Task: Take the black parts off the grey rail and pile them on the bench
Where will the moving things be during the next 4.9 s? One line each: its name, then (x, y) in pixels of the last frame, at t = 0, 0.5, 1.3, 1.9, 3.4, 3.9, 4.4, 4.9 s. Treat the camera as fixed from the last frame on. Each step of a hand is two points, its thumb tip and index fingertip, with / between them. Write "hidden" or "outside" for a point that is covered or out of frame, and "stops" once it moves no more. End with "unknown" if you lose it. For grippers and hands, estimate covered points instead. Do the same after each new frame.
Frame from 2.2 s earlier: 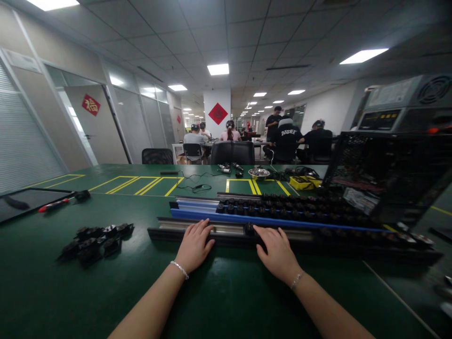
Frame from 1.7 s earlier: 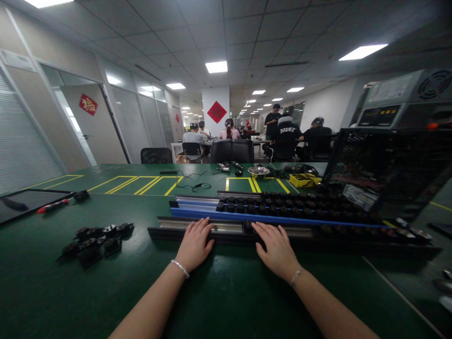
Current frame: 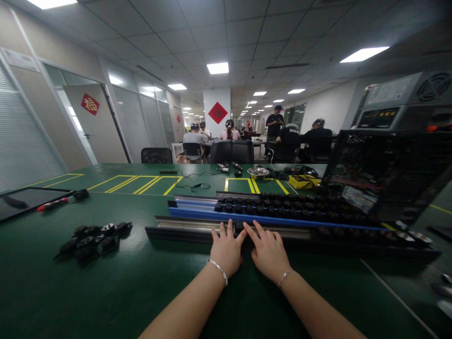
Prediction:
small black part: (239, 226) (235, 225) (223, 225) (214, 224) (199, 223) (195, 223) (191, 223) (188, 223)
left hand: (241, 256)/(246, 228) (239, 250)/(245, 226) (226, 247)/(230, 226) (224, 243)/(222, 226) (210, 233)/(208, 223) (204, 229)/(201, 222) (201, 227)/(198, 221) (198, 226)/(196, 221)
right hand: (259, 248)/(245, 224) (259, 248)/(249, 227) (258, 248)/(249, 230) stops

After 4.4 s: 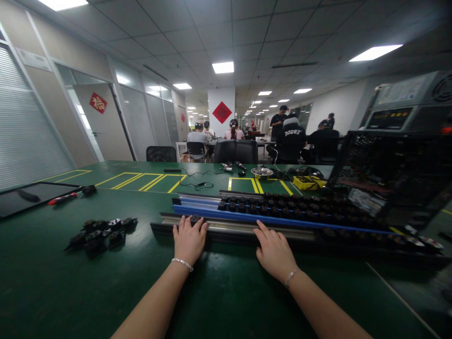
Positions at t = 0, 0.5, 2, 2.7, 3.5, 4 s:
small black part: (196, 220) (193, 220) (183, 218) (179, 218) (169, 218) (164, 217)
left hand: (205, 225)/(203, 219) (203, 223)/(200, 219) (192, 220)/(191, 217) (189, 219)/(188, 218) (177, 217)/(178, 216) (172, 216)/(173, 217)

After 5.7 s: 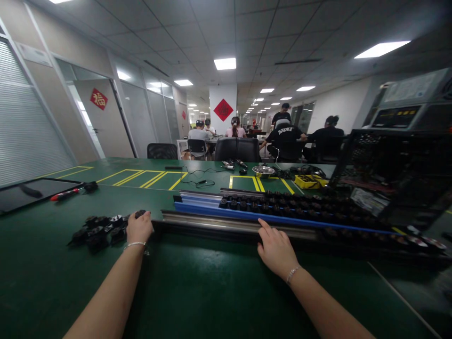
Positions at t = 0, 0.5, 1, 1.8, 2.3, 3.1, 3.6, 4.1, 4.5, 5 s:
small black part: hidden hidden hidden hidden (313, 230) (314, 229) (311, 230) (306, 230) (303, 230) (301, 230)
right hand: (263, 243)/(259, 238) (262, 243)/(258, 237) (285, 229)/(288, 218) (302, 230)/(305, 221) (307, 229)/(315, 219) (309, 230)/(319, 220) (306, 231)/(314, 219) (302, 230)/(309, 220) (299, 230)/(305, 220) (296, 230)/(302, 220)

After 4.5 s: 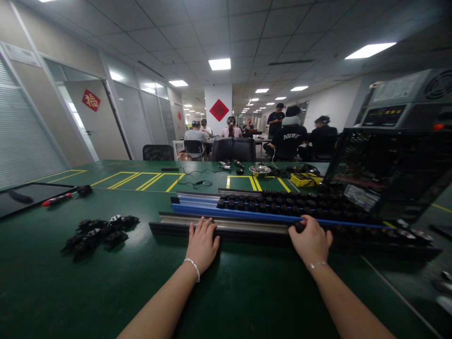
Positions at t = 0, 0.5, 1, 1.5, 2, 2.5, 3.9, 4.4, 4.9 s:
small black part: (299, 227) (297, 227) (295, 227) (293, 227) (291, 227) (290, 227) (283, 227) stops
right hand: (295, 227)/(301, 218) (293, 227)/(298, 218) (290, 227)/(295, 219) (287, 226)/(292, 219) (285, 226)/(290, 220) (283, 226)/(288, 220) (277, 227)/(281, 220) stops

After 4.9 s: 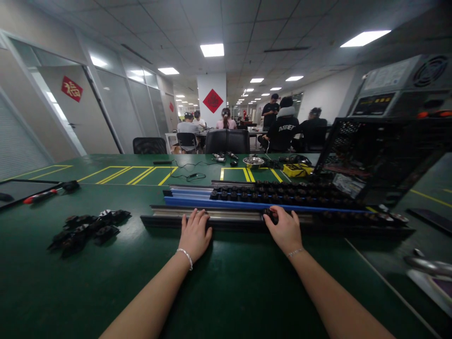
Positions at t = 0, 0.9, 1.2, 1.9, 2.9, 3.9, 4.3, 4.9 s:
small black part: (271, 217) (264, 216) (262, 215) (257, 215) (249, 214) (239, 214) (235, 213) (234, 214)
left hand: (209, 228)/(210, 218) (210, 227)/(210, 218) (209, 227)/(210, 218) (209, 227)/(210, 217) (209, 229)/(210, 217) (215, 237)/(222, 219) (226, 242)/(233, 219) (232, 240)/(239, 214)
right hand: (267, 215)/(270, 210) (270, 218)/(266, 211) (269, 218)/(267, 209) (265, 219)/(262, 220) (258, 223)/(252, 218) (249, 232)/(242, 218) (247, 234)/(238, 218) (250, 230)/(245, 215)

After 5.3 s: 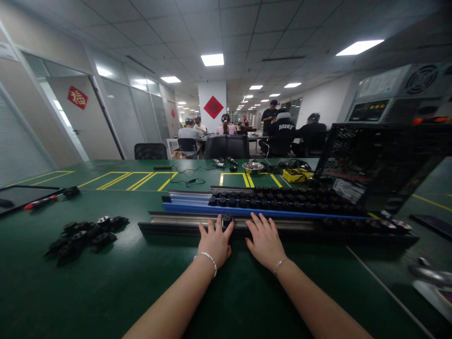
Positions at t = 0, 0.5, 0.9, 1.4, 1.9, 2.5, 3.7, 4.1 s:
small black part: (227, 221) (226, 220) (223, 219) (214, 218) (210, 218) (206, 217) (191, 217) (187, 217)
left hand: (230, 248)/(233, 222) (229, 247)/(234, 220) (227, 246)/(231, 220) (221, 243)/(222, 219) (219, 241)/(218, 219) (219, 233)/(214, 219) (203, 223)/(199, 219) (199, 221)/(196, 219)

